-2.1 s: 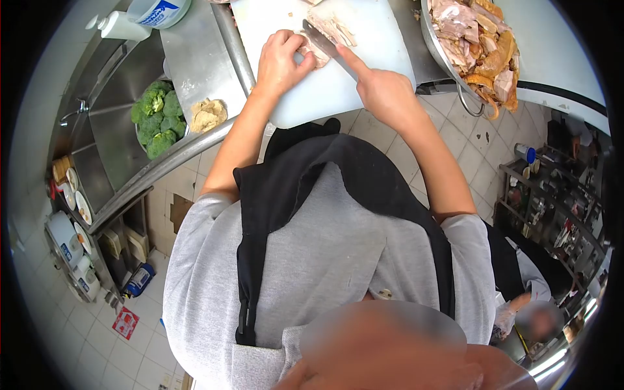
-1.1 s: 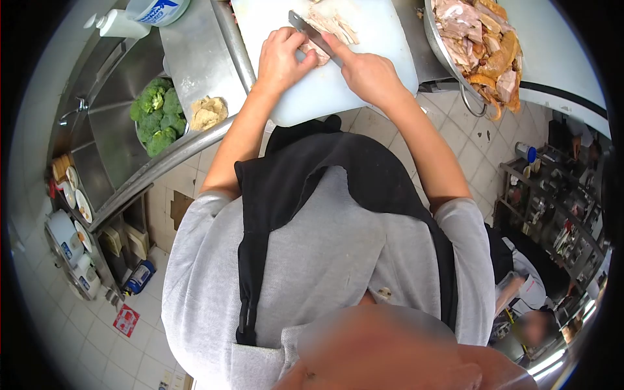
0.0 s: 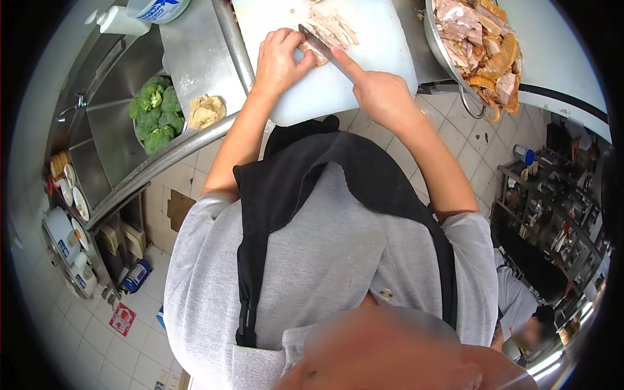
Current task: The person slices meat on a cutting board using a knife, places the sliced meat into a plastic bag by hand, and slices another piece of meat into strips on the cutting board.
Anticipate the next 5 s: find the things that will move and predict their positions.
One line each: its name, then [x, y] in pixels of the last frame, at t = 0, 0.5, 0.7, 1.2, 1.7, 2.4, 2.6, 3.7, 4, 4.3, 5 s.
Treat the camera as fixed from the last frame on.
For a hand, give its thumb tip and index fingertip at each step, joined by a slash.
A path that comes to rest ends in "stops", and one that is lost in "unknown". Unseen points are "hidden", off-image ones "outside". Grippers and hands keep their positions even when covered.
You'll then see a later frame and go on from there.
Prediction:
cleaver with black handle: [328, 54] [327, 51] [328, 57] [324, 56] [319, 54] [325, 52] [328, 58] [385, 43] [384, 42] [385, 42] [393, 46]
bunch of sliced meat strips: [326, 35] [326, 34] [326, 35] [326, 36] [325, 34] [328, 33] [328, 37] [327, 44] [309, 28] outside hidden
left hand: [307, 51]/[302, 40] [305, 52]/[299, 43] [305, 52]/[300, 42] [301, 54]/[296, 43] [303, 54]/[299, 44] [302, 50]/[298, 44] [302, 50]/[300, 43] [313, 47]/[326, 36] [304, 43]/[305, 27] outside [305, 36]/[288, 19]
right hand: [362, 85]/[334, 50] [361, 83]/[335, 47] [358, 89]/[333, 54] [356, 85]/[331, 51] [345, 85]/[327, 50] [353, 82]/[334, 45] [357, 92]/[335, 56] [387, 61]/[401, 33] [387, 60]/[399, 33] [387, 60]/[401, 34] [393, 66]/[403, 35]

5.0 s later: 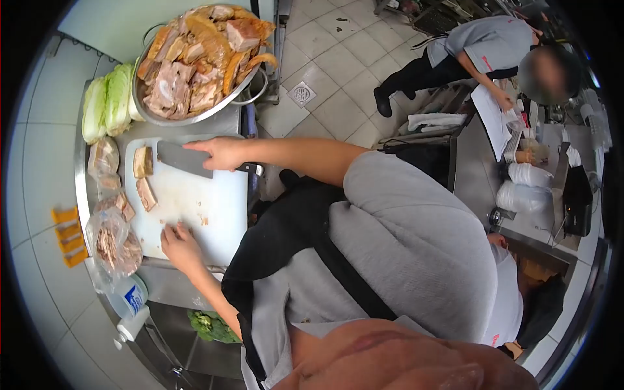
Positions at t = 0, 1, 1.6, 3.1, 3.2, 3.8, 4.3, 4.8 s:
left hand: [180, 222]/[166, 227] [194, 237]/[187, 230] [106, 252]/[97, 250] [196, 213]/[193, 207] [192, 224]/[188, 219] [184, 254]/[180, 250] [109, 244]/[104, 240] [114, 230]/[108, 228]

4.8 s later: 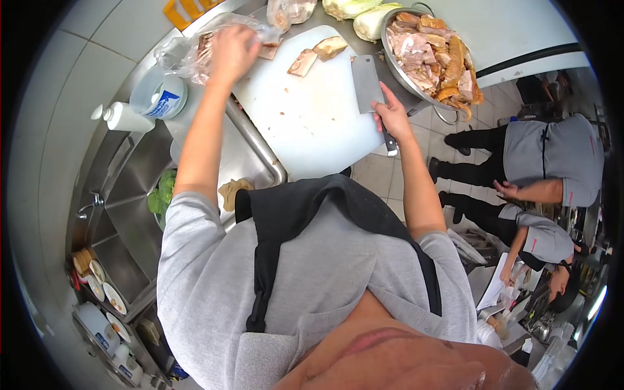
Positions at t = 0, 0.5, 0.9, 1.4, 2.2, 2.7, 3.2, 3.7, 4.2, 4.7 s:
cleaver with black handle: [369, 92] [369, 92] [369, 92] [370, 92] [356, 106] [359, 115] [352, 124] [349, 118] [343, 118] [339, 114]
piece of pork belly: [302, 63] [302, 63] [303, 63] [307, 84] [312, 97] [315, 108] [324, 102] stops
clear plastic bag of sliced meat: [218, 51] [224, 45] [231, 57] stops
left hand: [256, 43]/[253, 36] [200, 16]/[168, 7] [306, 74]/[292, 59] [302, 91]/[301, 69] [303, 99]/[306, 88] [308, 117]/[311, 95] [317, 96]/[313, 86] [319, 96]/[313, 90] stops
right hand: [372, 105]/[378, 84] [373, 105]/[378, 84] [372, 105]/[378, 85] [373, 104]/[379, 84] [372, 128]/[370, 116] [373, 138]/[373, 123] [368, 147]/[366, 128] [366, 149]/[360, 115] [361, 147]/[352, 113] [360, 143]/[349, 108]

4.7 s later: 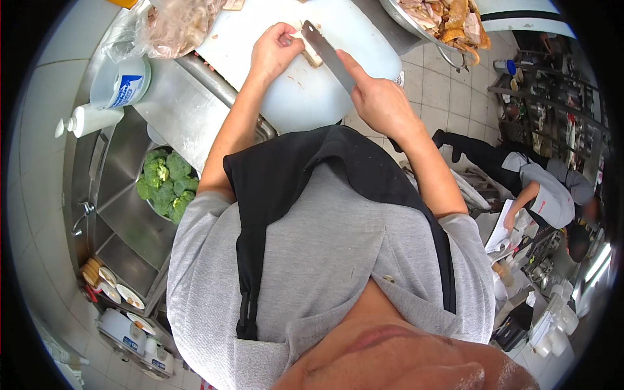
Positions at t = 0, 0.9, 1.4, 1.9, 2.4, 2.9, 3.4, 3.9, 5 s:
cleaver with black handle: [331, 59] [327, 51] [320, 46] [327, 56] [324, 59] [345, 45] [346, 54] [309, 58] [309, 60]
piece of pork belly: [309, 51] [311, 52] [310, 51] [310, 53] [309, 53] [310, 51] [291, 62] [287, 55] [287, 54]
left hand: [302, 44]/[295, 38] [302, 41]/[296, 37] [303, 40]/[295, 35] [304, 41]/[296, 36] [302, 42]/[294, 37] [304, 43]/[298, 34] [284, 55]/[280, 48] [280, 62]/[274, 42] [281, 57]/[272, 40]
right hand: [359, 92]/[343, 52] [355, 75]/[334, 39] [348, 70]/[326, 36] [352, 88]/[336, 52] [345, 91]/[329, 52] [363, 75]/[356, 38] [367, 81]/[359, 47] [336, 86]/[318, 52] [338, 87]/[318, 54]

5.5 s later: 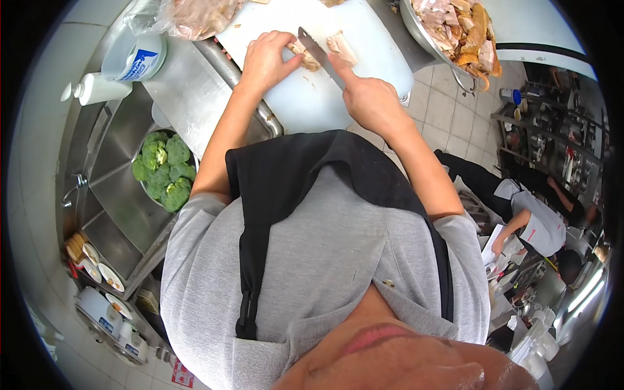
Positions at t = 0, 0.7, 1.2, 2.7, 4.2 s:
cleaver with black handle: [324, 60] [327, 67] [321, 62] [320, 62] [324, 44]
right hand: [352, 92]/[334, 57] [353, 98]/[338, 63] [348, 94]/[331, 59] [343, 92]/[328, 57] [343, 72]/[334, 37]

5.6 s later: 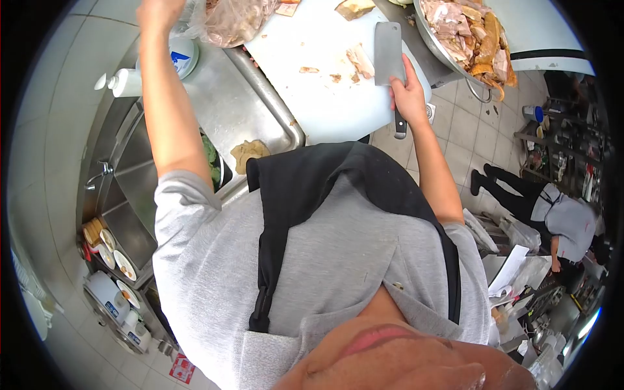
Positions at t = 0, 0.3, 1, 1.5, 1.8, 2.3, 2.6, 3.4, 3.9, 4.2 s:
cleaver with black handle: hidden [390, 63] [389, 62] [387, 70] [380, 71] [383, 53] [378, 68] [376, 72] [373, 49] [373, 72]
clear plastic bag of sliced meat: [230, 19] [243, 17] [231, 12] [237, 13] stops
left hand: outside outside [291, 17]/[289, 6] [360, 59]/[358, 49] [359, 59]/[357, 50] [358, 58]/[356, 50] [356, 59]/[355, 51] [355, 59]/[354, 52] stops

